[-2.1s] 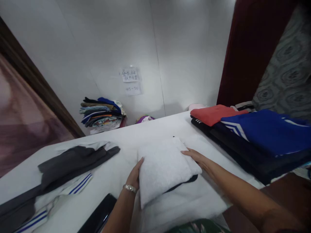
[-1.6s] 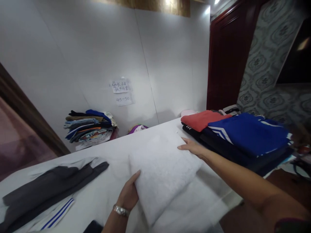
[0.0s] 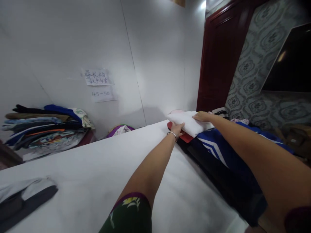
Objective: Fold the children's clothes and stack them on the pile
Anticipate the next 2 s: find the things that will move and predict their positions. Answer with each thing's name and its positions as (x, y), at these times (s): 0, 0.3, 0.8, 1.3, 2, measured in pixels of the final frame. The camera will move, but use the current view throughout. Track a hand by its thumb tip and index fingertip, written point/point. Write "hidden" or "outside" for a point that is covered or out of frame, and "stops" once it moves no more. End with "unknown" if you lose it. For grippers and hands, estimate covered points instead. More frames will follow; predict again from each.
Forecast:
white hoodie with dark gray sleeves: (15, 204) (15, 204) (15, 204) (15, 204) outside
left hand: (185, 122)/(178, 119) (180, 134)/(174, 131) (150, 196)/(150, 195) outside outside
right hand: (188, 117)/(189, 116) (179, 126)/(180, 118) (179, 127)/(181, 123) (160, 191)/(152, 181) outside

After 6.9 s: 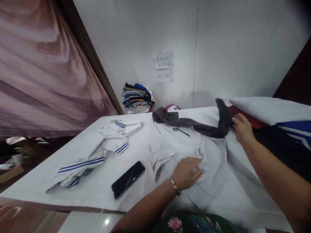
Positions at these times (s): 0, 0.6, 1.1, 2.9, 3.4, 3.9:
white hoodie with dark gray sleeves: (190, 148) (189, 154) (181, 155) (182, 153) (191, 151) (195, 165)
left hand: (204, 172)/(203, 161) (155, 149)/(155, 150) (131, 149)/(127, 147) (147, 141)/(143, 139) (147, 147)/(143, 142) unknown

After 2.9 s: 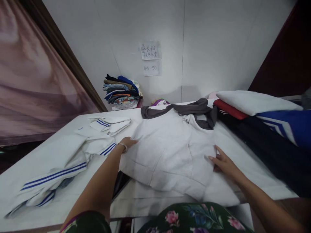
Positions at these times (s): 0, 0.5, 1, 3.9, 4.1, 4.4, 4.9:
white hoodie with dark gray sleeves: (174, 149) (183, 146) (186, 159) (190, 151) (189, 153) (182, 156) (185, 157)
left hand: (137, 139)/(132, 138) (137, 146)/(133, 141) unknown
right hand: (209, 155)/(215, 146) (236, 149)/(234, 140) (235, 157)/(233, 150) (190, 134)/(187, 133) (200, 130)/(195, 131) (208, 117)/(202, 120) (194, 72)/(183, 73)

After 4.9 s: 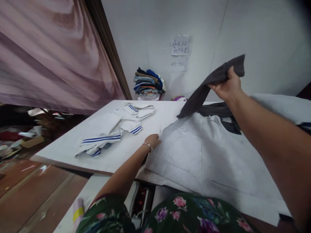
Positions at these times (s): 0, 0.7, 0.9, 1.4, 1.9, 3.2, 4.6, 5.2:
white hoodie with dark gray sleeves: (207, 148) (215, 149) (215, 147) (216, 150) (217, 150) (217, 148) (219, 156) (217, 152)
left hand: (161, 141)/(159, 141) (186, 143)/(186, 141) (176, 139)/(176, 139) (185, 150)/(182, 155) (171, 146)/(183, 154) (181, 151)/(180, 146) (181, 159)/(179, 152) (193, 112)/(185, 112)
right hand: (232, 67)/(220, 68) (254, 68)/(245, 68) (289, 57)/(275, 54) (286, 72)/(277, 71) (202, 136)/(192, 129) (206, 121)/(204, 120) (201, 149)/(195, 142) (233, 127)/(238, 126)

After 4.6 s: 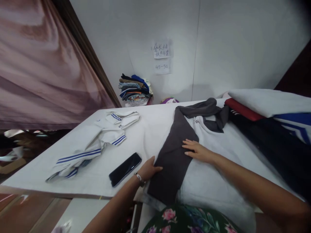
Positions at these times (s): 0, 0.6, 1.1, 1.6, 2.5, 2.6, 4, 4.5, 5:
white hoodie with dark gray sleeves: (202, 159) (204, 153) (204, 150) (197, 150) (197, 148) (196, 147) (202, 149) (199, 152) (198, 156)
left hand: (163, 166)/(162, 158) (177, 113)/(171, 114) (184, 108)/(181, 109) (170, 107)/(168, 111) (173, 120)/(167, 117) (173, 120)/(167, 117) (174, 121)/(168, 118) (168, 126)/(166, 127) (164, 158)/(164, 150)
right hand: (184, 153)/(179, 145) (217, 125)/(223, 123) (217, 126)/(223, 123) (217, 125)/(224, 122) (184, 116)/(183, 110) (181, 106)/(182, 104) (206, 120)/(206, 116) (197, 138)/(194, 133) (189, 147)/(186, 140)

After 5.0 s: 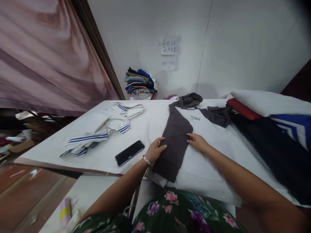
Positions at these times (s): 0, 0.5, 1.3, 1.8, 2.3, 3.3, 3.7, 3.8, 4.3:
left hand: (165, 147)/(165, 140) (161, 150)/(157, 143) (164, 144)/(163, 136) (174, 150)/(172, 140) (173, 150)/(172, 140) (187, 138)/(192, 132) (188, 131)/(189, 129) (190, 128)/(193, 126) (180, 109)/(179, 101)
right hand: (188, 140)/(186, 134) (179, 149)/(176, 141) (225, 132)/(225, 127) (222, 117)/(226, 114) (225, 101)/(221, 102) (215, 141)/(213, 130) stops

